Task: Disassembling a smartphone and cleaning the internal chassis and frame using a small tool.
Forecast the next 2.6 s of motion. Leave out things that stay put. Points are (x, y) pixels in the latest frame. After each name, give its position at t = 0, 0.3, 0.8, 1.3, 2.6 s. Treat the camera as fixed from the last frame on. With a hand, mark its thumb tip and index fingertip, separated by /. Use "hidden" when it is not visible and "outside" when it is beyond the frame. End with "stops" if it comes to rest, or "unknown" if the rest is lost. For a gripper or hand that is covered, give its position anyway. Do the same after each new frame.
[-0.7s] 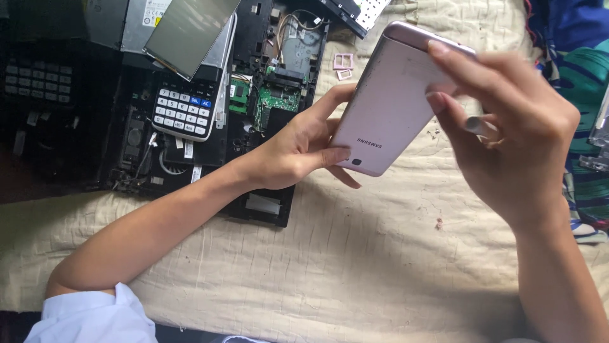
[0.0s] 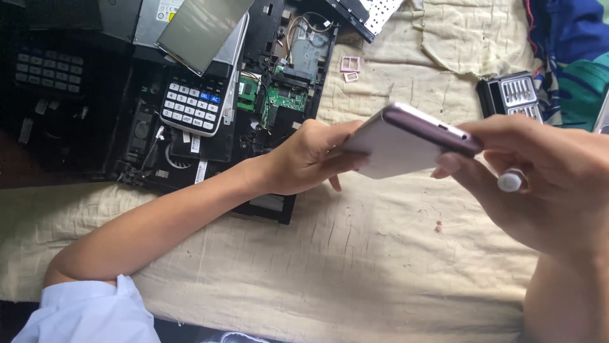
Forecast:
pink Samsung smartphone: (407, 143) (405, 150) (382, 152) (386, 164) (385, 159)
small silver screwdriver: (513, 180) (509, 188) (462, 178) (473, 189) (463, 177)
left hand: (361, 161)/(383, 136) (365, 165)/(378, 156) (354, 146)/(356, 143) (345, 164)/(354, 154) (361, 157)/(358, 149)
right hand: (443, 157)/(452, 134) (435, 162)/(446, 151) (408, 164)/(419, 157) (419, 181)/(424, 169) (419, 173)/(424, 170)

